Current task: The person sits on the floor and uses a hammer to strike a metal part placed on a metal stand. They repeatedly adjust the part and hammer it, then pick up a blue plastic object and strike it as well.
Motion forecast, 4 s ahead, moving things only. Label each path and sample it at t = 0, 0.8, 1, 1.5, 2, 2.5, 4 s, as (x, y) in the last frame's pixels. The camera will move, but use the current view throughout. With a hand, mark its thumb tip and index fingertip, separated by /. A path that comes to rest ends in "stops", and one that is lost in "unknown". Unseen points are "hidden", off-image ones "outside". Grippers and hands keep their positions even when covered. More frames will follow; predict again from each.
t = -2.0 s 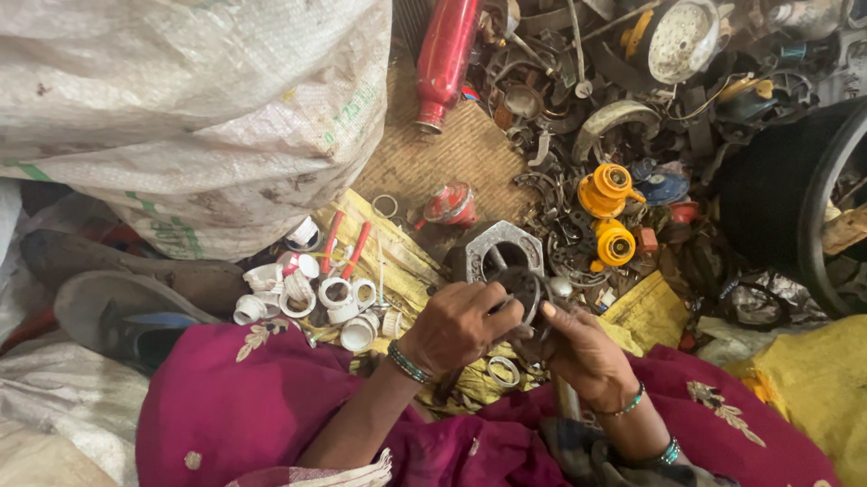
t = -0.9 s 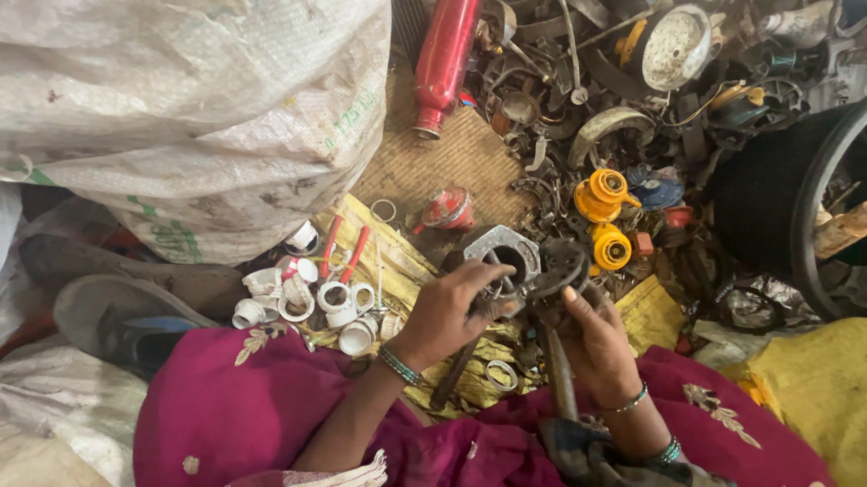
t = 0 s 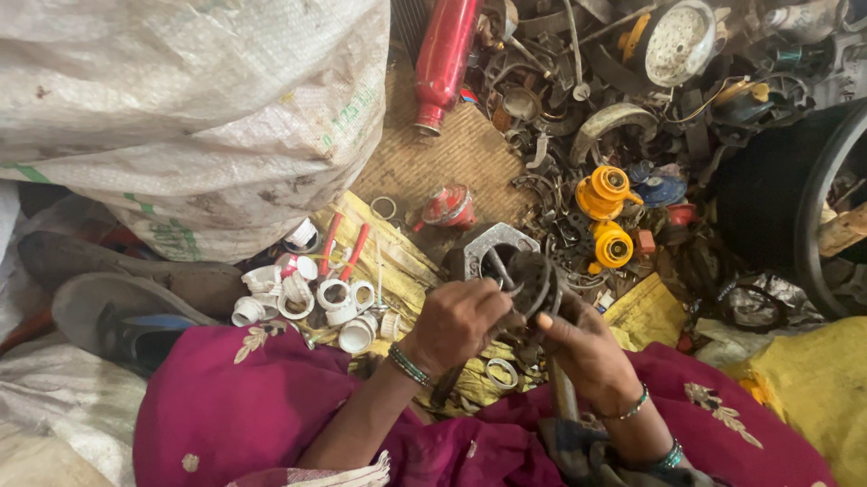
curved dark metal plate with holes: (518, 284) (521, 282) (507, 272) (448, 245) (459, 250) (458, 225) (479, 237)
curved dark metal plate with holes: (545, 289) (541, 284) (529, 289) (571, 266) (562, 269) (600, 257) (540, 257)
left hand: (521, 318)/(497, 312) (526, 311)/(516, 270) (508, 288)/(499, 265) (416, 224)/(429, 244) (455, 249)/(449, 225) (451, 255)/(441, 214) (480, 265)/(485, 242)
right hand: (546, 318)/(532, 286) (519, 323)/(525, 293) (523, 317)/(517, 291) (600, 276)/(588, 284) (586, 286)/(580, 292) (615, 272)/(630, 254) (561, 281)/(544, 263)

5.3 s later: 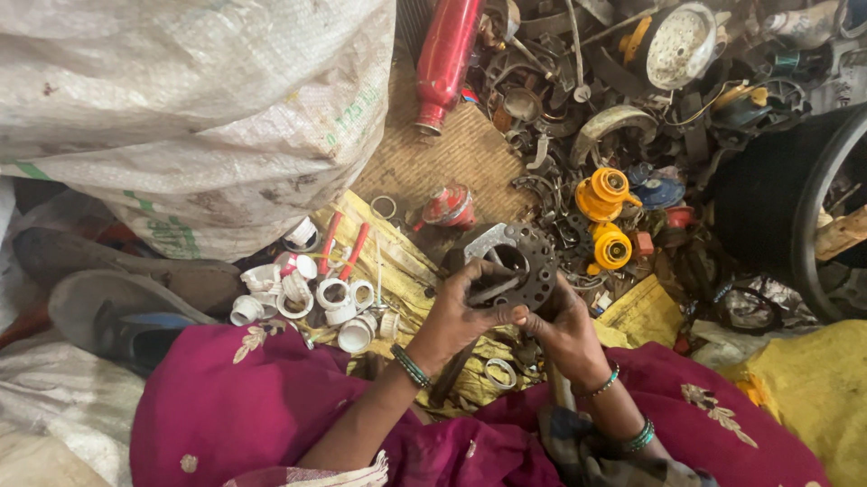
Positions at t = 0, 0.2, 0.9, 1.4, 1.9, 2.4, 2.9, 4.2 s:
curved dark metal plate with holes: (494, 288) (496, 291) (479, 263) (447, 234) (454, 287) (449, 289) (439, 292) (443, 284)
curved dark metal plate with holes: (536, 265) (539, 269) (538, 256) (493, 284) (530, 313) hidden hidden hidden
long pointed steel chisel: (454, 365) (454, 365) (454, 365) (454, 365) (454, 365) (454, 365) (437, 483) (563, 456)
left hand: (523, 313)/(512, 279) (520, 311)/(514, 287) (462, 258)/(470, 242) (450, 239)/(454, 229) (449, 260)/(433, 274) (451, 290)/(432, 295) (436, 280)/(427, 277) (435, 283)/(421, 284)
right hand: (515, 314)/(524, 267) (515, 316)/(527, 269) (541, 282)/(537, 266) (500, 311)/(503, 282) (520, 313)/(519, 288) (461, 371)/(443, 368) (410, 376)/(417, 368) (514, 342)/(544, 320)

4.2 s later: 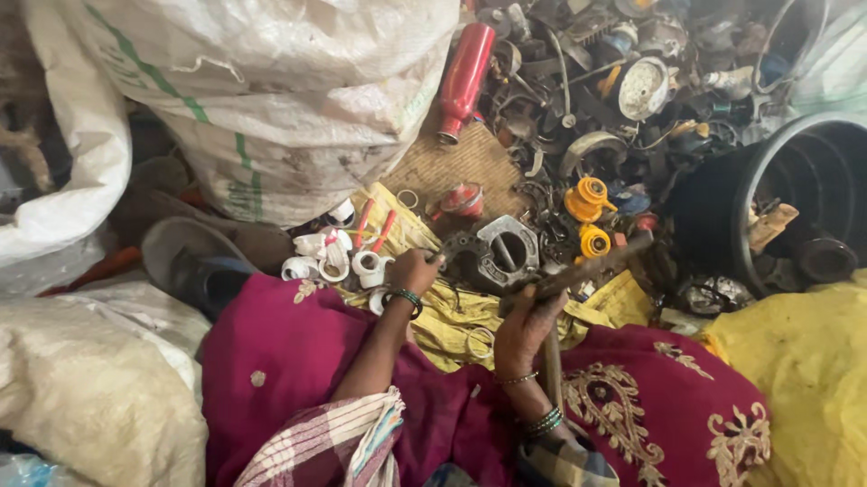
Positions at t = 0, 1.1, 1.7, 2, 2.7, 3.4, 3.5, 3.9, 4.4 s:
curved dark metal plate with holes: (463, 249) (467, 269) (485, 260) (483, 271) (470, 266) (471, 267) (469, 261) (470, 266) (464, 247)
long pointed steel chisel: (585, 271) (525, 276) (533, 283) (515, 274) (485, 266) (512, 263) (540, 255) (491, 278) (508, 313)
left hand: (458, 246)/(445, 250) (467, 255)/(456, 250) (480, 264)/(461, 266) (481, 268)/(468, 278) (473, 258)/(446, 266) (474, 257)/(446, 259) (473, 259)/(445, 258) (474, 258)/(446, 260) (468, 245)/(455, 242)
right hand: (532, 264)/(552, 253) (492, 289)/(509, 289) (498, 278)/(504, 285) (481, 274)/(488, 279) (477, 284)/(501, 251) (491, 285)/(514, 269) (508, 280)/(540, 263) (470, 292)/(481, 280) (470, 312)/(510, 281)

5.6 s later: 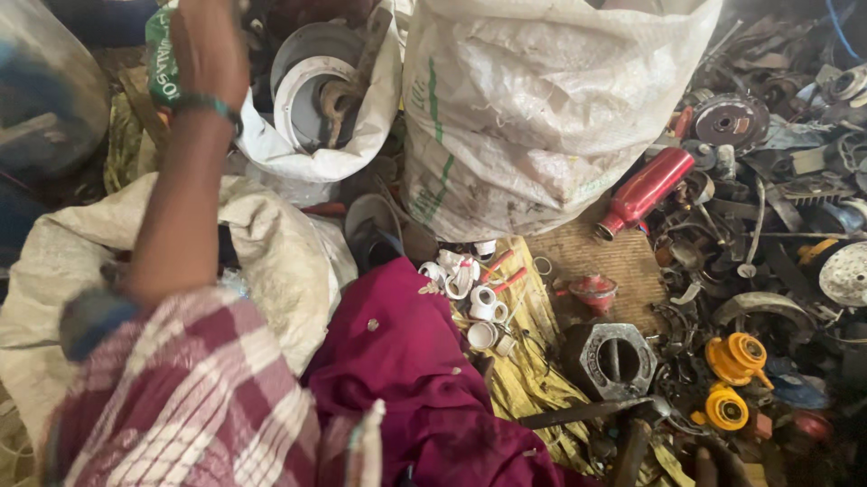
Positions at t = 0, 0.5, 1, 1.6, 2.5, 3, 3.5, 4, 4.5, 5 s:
small black part with wires: hidden hidden hidden (800, 415) (719, 353) (646, 357) (638, 360) (543, 297) (511, 265) (502, 270)
right hand: (699, 422)/(697, 406) (689, 417)/(685, 402) (698, 450)/(698, 436) (790, 426)/(800, 417) (723, 368)/(724, 358) (677, 382)/(660, 373) (659, 377)/(647, 373) (665, 376)/(663, 362) (707, 382)/(722, 363) (707, 370)/(712, 337)

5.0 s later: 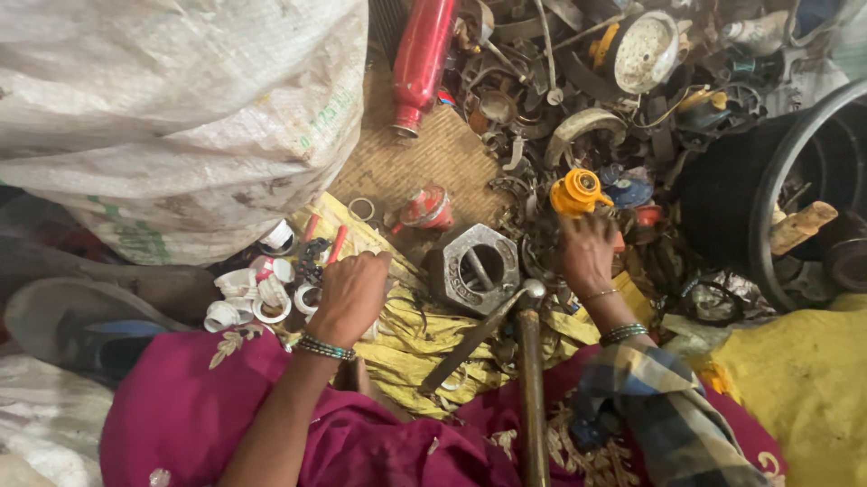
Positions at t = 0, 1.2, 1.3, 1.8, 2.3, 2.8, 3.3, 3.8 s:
orange plastic housing with spout: (576, 193) (576, 193) (576, 193) (576, 193) (576, 193) (573, 201) (573, 209) (568, 214)
small orange plastic housing: (581, 246) (581, 246) (581, 246) (575, 243) (615, 233) (608, 240) (601, 247) (594, 255)
right hand: (564, 230)/(556, 194) (618, 187)/(623, 170) (625, 189)/(631, 174) (558, 258)/(585, 215) (599, 246)/(626, 211) (545, 216)/(564, 169) (573, 221)/(574, 184) (606, 205)/(619, 182)

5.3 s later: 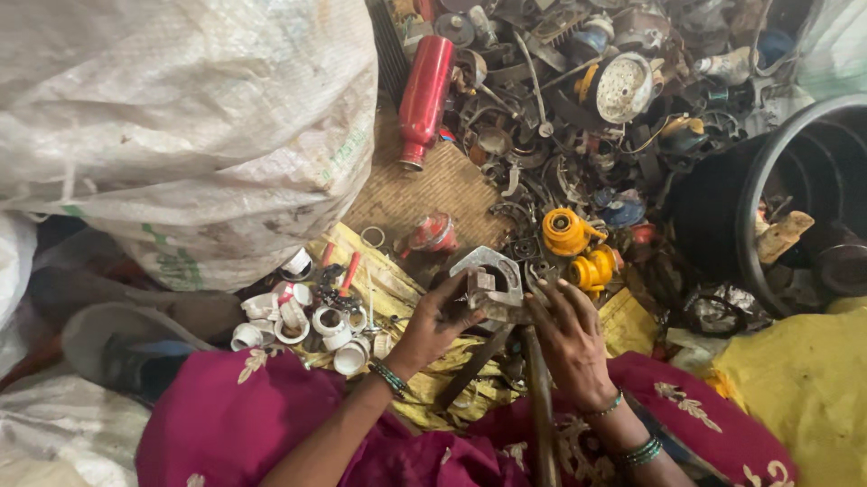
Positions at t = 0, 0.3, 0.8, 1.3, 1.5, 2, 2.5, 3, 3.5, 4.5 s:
grey curved brake shoe: (507, 303) (504, 310) (492, 322) (528, 276) (610, 201) (575, 194) stops
blue round plastic part: (622, 210) (622, 210) (622, 210) (622, 210) (622, 210) (622, 210) (623, 206) (638, 205) (588, 294) (510, 317)
left hand: (485, 313)/(480, 270) (472, 301)/(472, 270) (464, 289)/(470, 281) (468, 297)/(475, 289) (467, 299)/(474, 290) (461, 294)/(467, 286) (456, 290)/(461, 283) (458, 291)/(462, 284) (505, 342)/(492, 275) (506, 347)/(495, 287)
right hand: (543, 325)/(531, 294) (535, 328)/(550, 286) (514, 347)/(524, 317) (568, 300)/(552, 300) (633, 264)/(639, 236) (553, 317)/(547, 291) (623, 183)/(644, 187) (662, 168)/(669, 170) (609, 281)/(595, 271) (522, 320)/(497, 317)

